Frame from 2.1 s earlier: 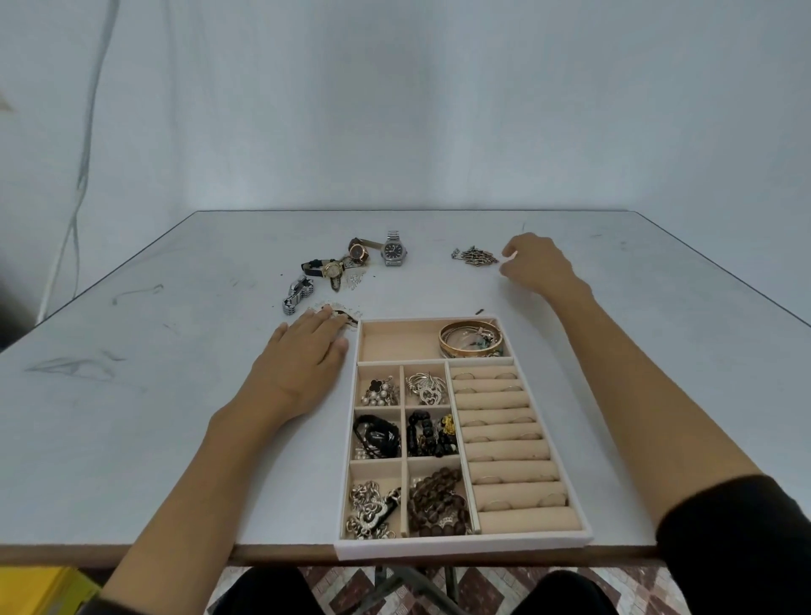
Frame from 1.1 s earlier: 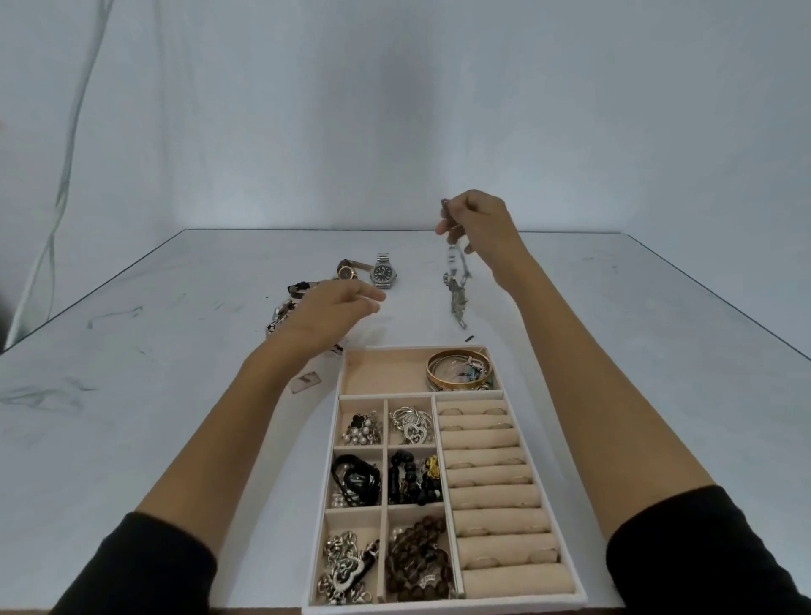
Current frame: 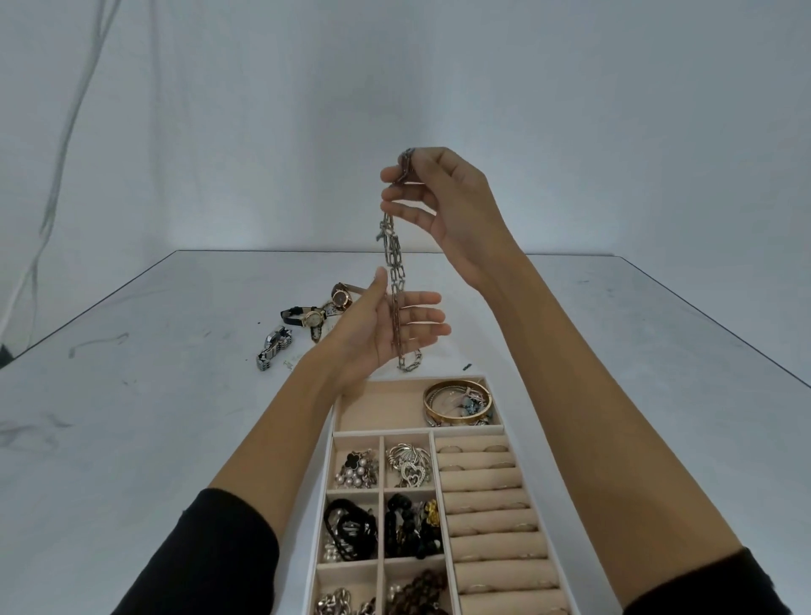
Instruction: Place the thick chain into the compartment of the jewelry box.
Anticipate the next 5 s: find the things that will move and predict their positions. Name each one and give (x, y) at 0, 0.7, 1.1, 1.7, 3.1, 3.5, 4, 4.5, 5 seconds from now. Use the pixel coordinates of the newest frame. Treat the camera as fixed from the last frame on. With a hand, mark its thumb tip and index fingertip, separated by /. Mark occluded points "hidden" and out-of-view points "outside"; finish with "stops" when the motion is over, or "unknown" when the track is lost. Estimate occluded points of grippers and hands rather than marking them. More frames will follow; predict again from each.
thick silver chain: (394, 260) (381, 259) (383, 298) (393, 325) (447, 348) (460, 368) (457, 394) stops
left hand: (383, 269)/(440, 304) (369, 272)/(437, 295) (350, 274)/(415, 291) (365, 270)/(425, 294) (471, 281)/(467, 320) (496, 327)/(503, 369) (483, 359)/(500, 365) (447, 381)/(467, 352) (456, 387)/(478, 372)
right hand: (416, 165)/(401, 174) (397, 172)/(384, 178) (388, 237)/(385, 254) (388, 295)/(375, 292) (479, 352)/(470, 329) (477, 348)/(465, 350) (478, 349)/(470, 329) stops

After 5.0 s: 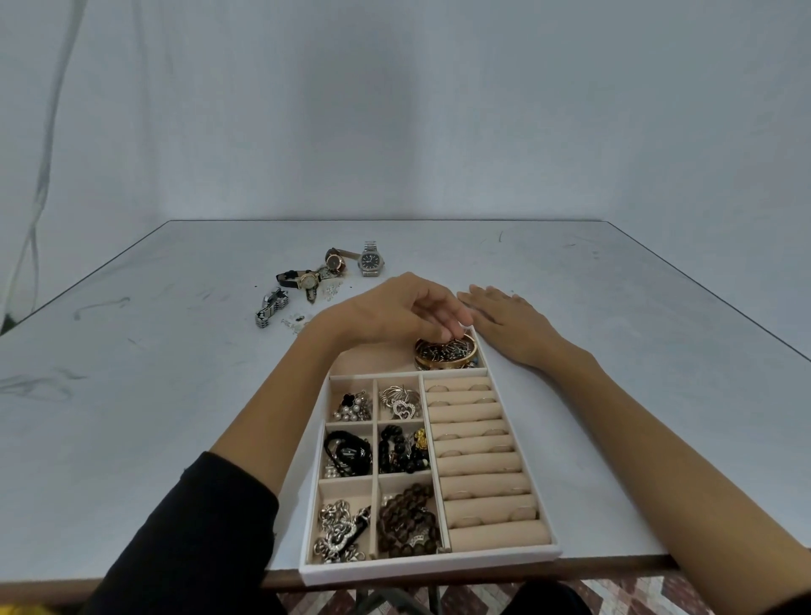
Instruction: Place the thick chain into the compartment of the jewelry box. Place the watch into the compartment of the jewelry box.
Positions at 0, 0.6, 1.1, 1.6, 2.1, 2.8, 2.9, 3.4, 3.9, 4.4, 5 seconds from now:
rectangular silver watch: (271, 306) (271, 306) (269, 306) (282, 312) (289, 311) (288, 310) (293, 301) (337, 281) (356, 334) (352, 348) (348, 352)
silver watch with blue dial: (370, 261) (370, 261) (370, 261) (370, 261) (368, 261) (375, 268) (380, 260) (400, 266) (407, 277) (399, 288) (385, 313)
left hand: (444, 337)/(465, 323) (269, 272)/(277, 261) (263, 294)/(269, 292) (289, 289)/(285, 292) (303, 306)/(301, 294) (304, 304)/(302, 301) (304, 292)/(304, 290) (342, 277)/(352, 268) (359, 336)/(369, 322) (356, 346)/(362, 333) (353, 350)/(358, 336)
right hand: (467, 308)/(459, 291) (468, 308)/(460, 290) (454, 294)/(451, 287) (388, 264)/(401, 270) (368, 253)/(381, 263) (367, 267)/(375, 258) (373, 259)/(375, 255) (399, 263)/(396, 257) (406, 272)/(405, 265) (395, 287)/(400, 272) (379, 311)/(385, 299)

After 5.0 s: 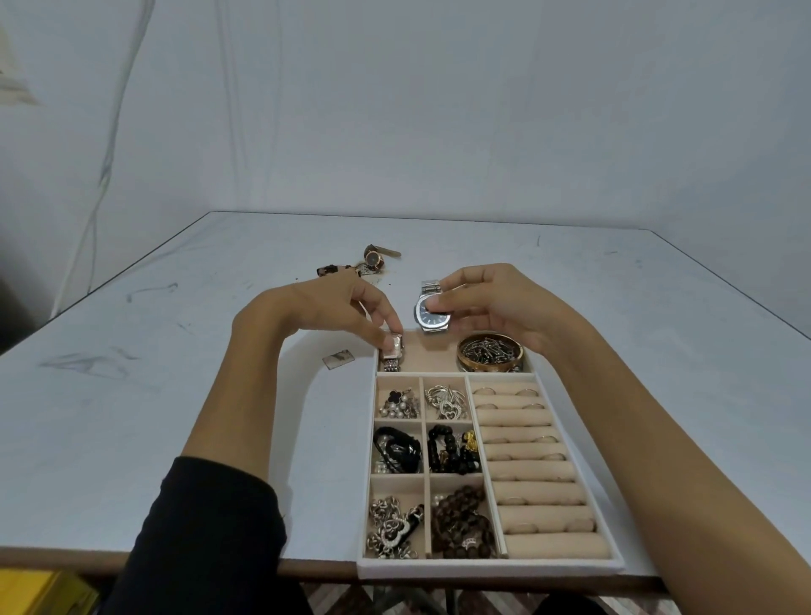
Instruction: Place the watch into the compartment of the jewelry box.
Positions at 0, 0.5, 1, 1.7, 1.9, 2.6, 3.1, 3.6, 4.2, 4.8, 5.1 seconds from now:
silver watch with blue dial: (432, 312) (431, 336) (440, 353) (447, 355) stops
left hand: (398, 347)/(402, 333) (395, 341)/(398, 326) (393, 341)/(399, 328) (391, 340)/(398, 330) (392, 340)/(399, 330) (387, 329)/(397, 325) (325, 295)/(331, 296) (347, 270)/(350, 254) (351, 270)/(342, 283) (338, 251)/(331, 280) (341, 253)/(334, 281)
right hand: (427, 310)/(432, 298) (429, 333)/(434, 324) (431, 343)/(438, 328) (441, 347)/(441, 328) (442, 346)/(443, 330) (433, 319)/(443, 318) (439, 307)/(447, 314) (428, 294)/(438, 301) (391, 254)/(398, 253) (367, 252)/(383, 256) (375, 249)/(380, 251)

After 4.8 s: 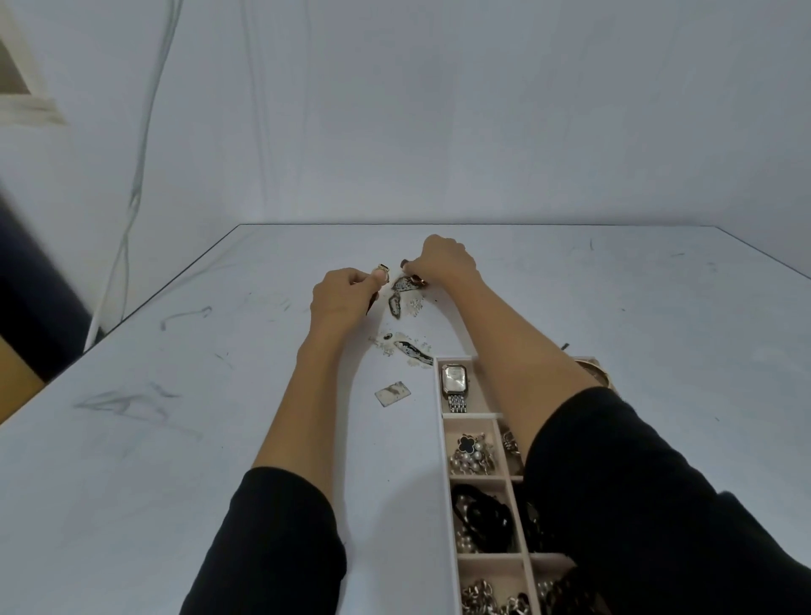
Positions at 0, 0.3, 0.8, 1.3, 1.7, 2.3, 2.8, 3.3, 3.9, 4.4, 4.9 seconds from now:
rose gold watch with brown strap: (414, 275) (421, 268) (475, 294) (477, 341) (487, 363) (482, 396) stops
gold watch with black strap: (380, 275) (385, 280) (397, 284) (407, 281) (413, 290) (422, 305) (424, 312) (426, 315) stops
left hand: (381, 267)/(373, 298) (385, 269)/(376, 299) (397, 269)/(390, 300) (406, 263)/(402, 291) (409, 270)/(411, 287) (417, 287)/(415, 300) (421, 293)/(418, 307) (422, 295)/(422, 311) (424, 297)/(424, 315) stops
right hand: (407, 265)/(425, 269) (419, 263)/(425, 265) (465, 277)/(464, 290) (473, 314)/(463, 311) (479, 338)/(467, 324) (474, 372)/(466, 357) (472, 380)/(469, 364) (470, 364)/(471, 361) (469, 363)/(461, 356) (477, 380)/(455, 374) (479, 373)/(464, 367)

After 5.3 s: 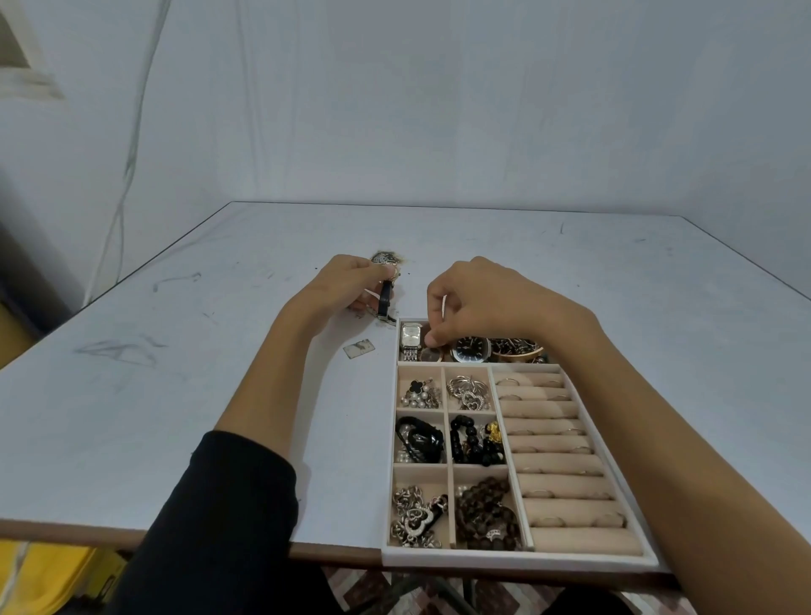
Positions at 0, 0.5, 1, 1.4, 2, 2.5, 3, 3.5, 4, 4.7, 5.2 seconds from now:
gold watch with black strap: (387, 279) (386, 279) (387, 279) (386, 278) (413, 274) (445, 323) (439, 310) (441, 320) (442, 320) (447, 334) (445, 338)
left hand: (394, 268)/(395, 285) (395, 269)/(396, 285) (395, 268)/(395, 286) (392, 268)/(393, 282) (417, 261)/(423, 270) (455, 309)/(449, 301) (449, 294)/(441, 288) (445, 310)/(442, 298) (446, 307)/(448, 294) (450, 321)/(453, 317) (457, 322)/(459, 317)
right hand: (420, 343)/(438, 332) (435, 352)/(432, 334) (431, 350)/(428, 336) (438, 325)/(437, 320) (449, 310)/(448, 312) (455, 310)/(454, 313) (457, 327)/(452, 321) (462, 333)/(454, 322) (464, 331)/(454, 322) (468, 333)/(460, 318) (470, 336)/(466, 315)

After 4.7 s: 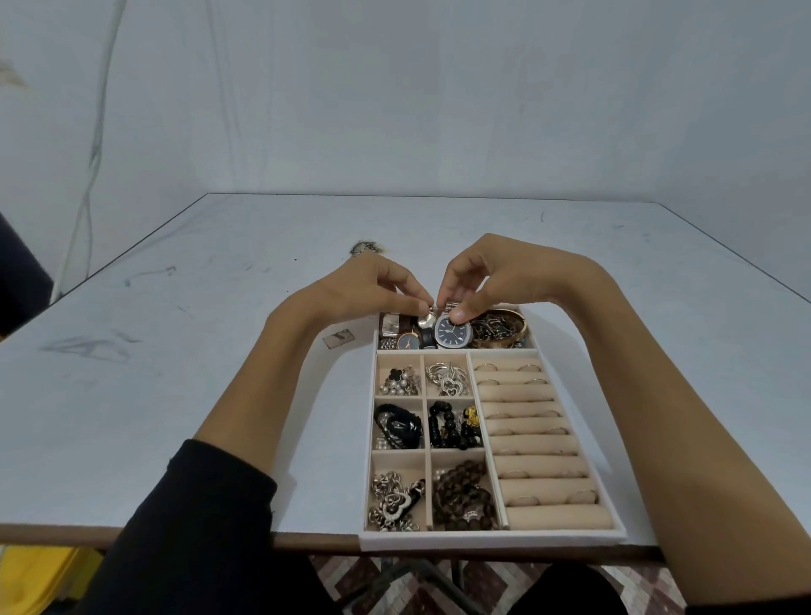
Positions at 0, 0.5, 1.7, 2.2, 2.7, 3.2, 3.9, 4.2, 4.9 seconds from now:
left hand: (430, 309)/(432, 304) (436, 310)/(438, 305) (438, 321)/(439, 310) (412, 263)/(424, 292) (409, 266)/(414, 317) (408, 282)/(408, 312) (425, 329)/(429, 314) (427, 329)/(436, 315) (428, 320)/(437, 300)
right hand: (448, 320)/(439, 306) (449, 323)/(446, 302) (446, 311)/(439, 299) (442, 272)/(441, 298) (469, 293)/(502, 312) (458, 291)/(483, 321) (446, 317)/(445, 307) (446, 318)/(446, 311) (441, 310)/(440, 287)

